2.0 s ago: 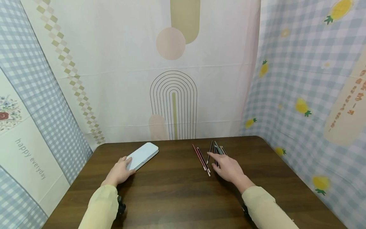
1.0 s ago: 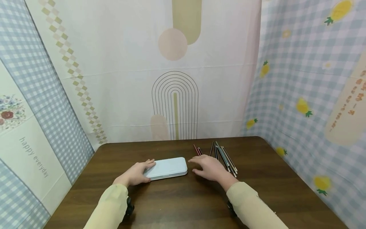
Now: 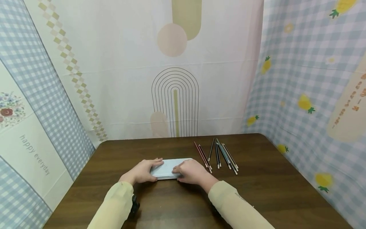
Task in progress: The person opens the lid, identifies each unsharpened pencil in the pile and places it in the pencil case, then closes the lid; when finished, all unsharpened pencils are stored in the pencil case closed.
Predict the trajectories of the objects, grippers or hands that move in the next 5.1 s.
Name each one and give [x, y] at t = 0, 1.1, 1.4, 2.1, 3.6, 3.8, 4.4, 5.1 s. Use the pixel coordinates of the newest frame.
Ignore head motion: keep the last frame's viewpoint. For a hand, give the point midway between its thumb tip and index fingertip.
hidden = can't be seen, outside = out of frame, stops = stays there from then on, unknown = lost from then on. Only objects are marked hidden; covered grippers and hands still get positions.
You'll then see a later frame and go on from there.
left hand: [163, 170] [162, 170] [162, 170] [162, 170] [163, 171] [162, 170] [160, 170] [153, 168]
right hand: [177, 176] [178, 176] [177, 175] [180, 175] [181, 171] [184, 169] [186, 168] [190, 167]

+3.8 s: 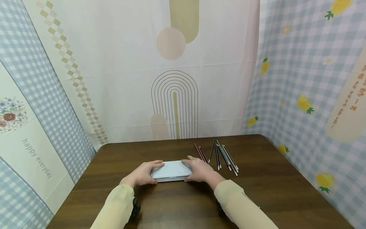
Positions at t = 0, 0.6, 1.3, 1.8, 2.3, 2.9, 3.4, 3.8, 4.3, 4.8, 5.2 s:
left hand: [162, 172] [160, 172] [153, 170] [152, 174] [153, 174] [153, 167] [154, 161] [153, 159] [153, 163] [153, 167] [155, 169]
right hand: [184, 171] [186, 169] [190, 168] stops

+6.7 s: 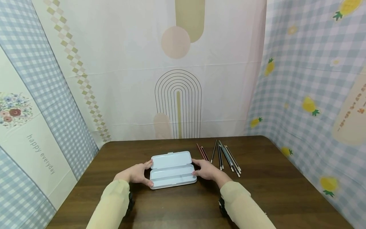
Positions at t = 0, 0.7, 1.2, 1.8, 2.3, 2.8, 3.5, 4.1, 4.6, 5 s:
right hand: [193, 166] [204, 160] [232, 160] [238, 167] [239, 170] [241, 171] [243, 173] [244, 171] [241, 169] [239, 168]

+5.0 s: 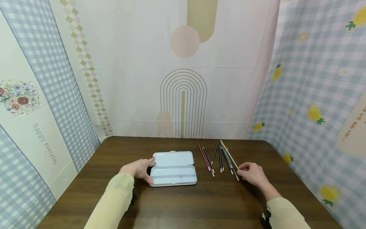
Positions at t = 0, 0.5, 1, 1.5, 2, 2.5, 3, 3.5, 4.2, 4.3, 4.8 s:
light wooden unsharpened pencil: [230, 156] [224, 155] [217, 156] [210, 156] [201, 159] [192, 164] [182, 168] [175, 169] [172, 172] stops
right hand: [240, 171] [236, 170] [230, 168] [223, 167] [216, 167] [208, 169] [199, 170] [193, 169] [188, 171] stops

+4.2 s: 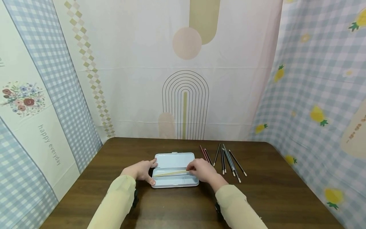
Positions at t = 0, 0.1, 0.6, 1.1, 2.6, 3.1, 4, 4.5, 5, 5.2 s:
right hand: [190, 172] [190, 173] [190, 173] [190, 173] [202, 165] [219, 163] [236, 169] [237, 171] stops

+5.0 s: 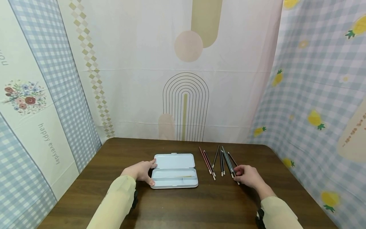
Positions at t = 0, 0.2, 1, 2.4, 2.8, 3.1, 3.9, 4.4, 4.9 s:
dark gray unsharpened pencil: [231, 169] [231, 169] [231, 169] [233, 168] [232, 166] [230, 162] [220, 160] [204, 163] [190, 167]
right hand: [235, 175] [236, 175] [236, 175] [237, 175] [237, 174] [235, 172] [229, 171] [217, 170] [203, 171]

